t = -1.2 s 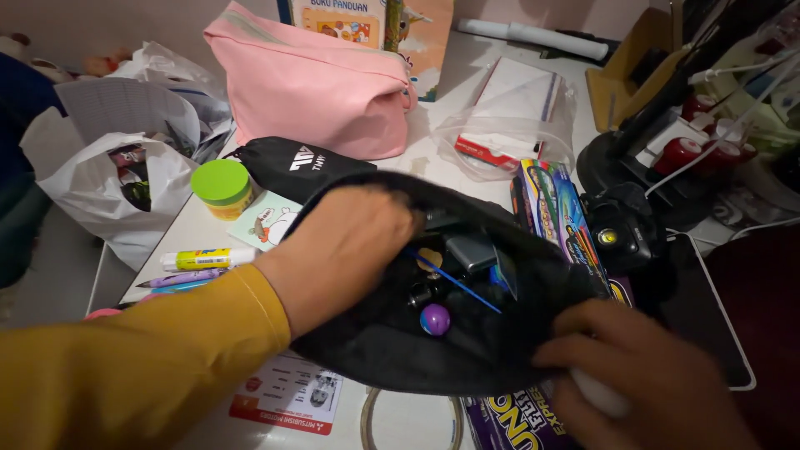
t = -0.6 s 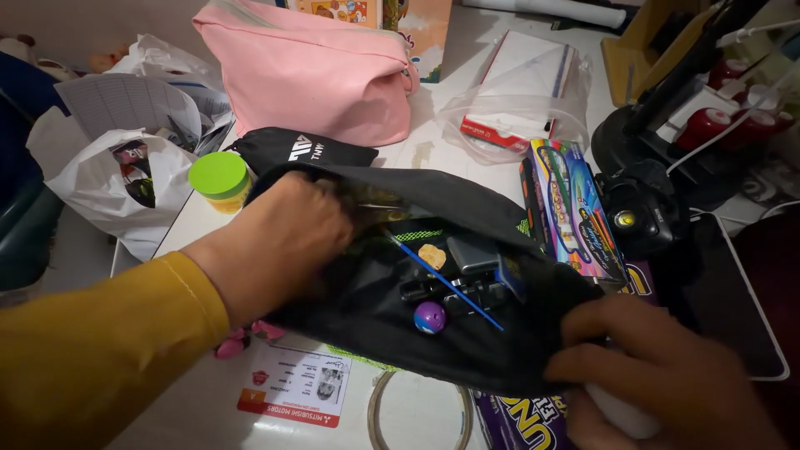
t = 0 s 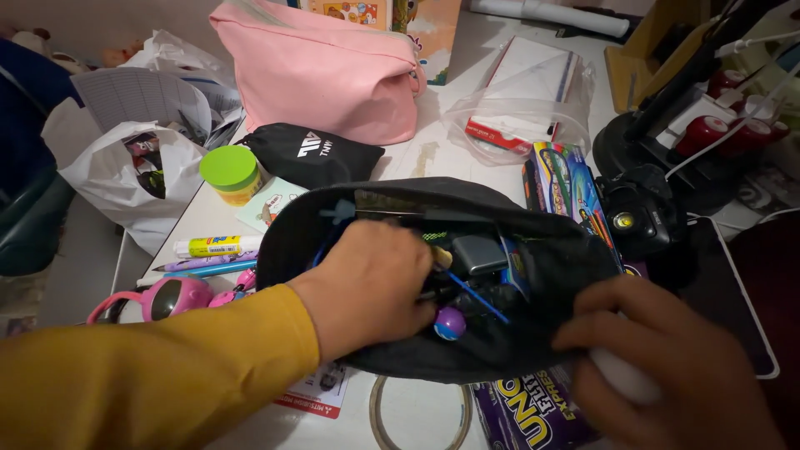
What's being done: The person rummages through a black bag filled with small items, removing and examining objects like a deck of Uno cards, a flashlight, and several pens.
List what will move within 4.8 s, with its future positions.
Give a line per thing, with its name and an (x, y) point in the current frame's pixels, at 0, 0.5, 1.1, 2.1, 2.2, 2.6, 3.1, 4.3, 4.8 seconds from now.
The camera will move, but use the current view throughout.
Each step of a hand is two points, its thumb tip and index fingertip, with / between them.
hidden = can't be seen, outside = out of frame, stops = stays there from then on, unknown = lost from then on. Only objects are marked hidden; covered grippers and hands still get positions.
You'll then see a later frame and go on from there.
black zippered bag: (431, 281) (424, 293) (407, 296) stops
black flashlight: (450, 289) (440, 226) (493, 318) (541, 375) (547, 379) (517, 382) (539, 369) (530, 363) (543, 343)
white round plug-in night light: (624, 374) (637, 357) (586, 392) outside outside outside outside outside (574, 405)
left hand: (430, 309)/(409, 281) (376, 211)/(377, 247) (419, 293)/(429, 331) outside/(572, 407) outside/(567, 408) outside/(547, 396) outside/(574, 408) outside/(568, 376) outside/(620, 385)
right hand: (584, 378)/(571, 344) (584, 345)/(579, 298) (545, 366)/(556, 322) (571, 429)/outside (574, 433)/outside (602, 435)/outside (590, 422)/outside outside/(574, 382) (567, 359)/(537, 326)

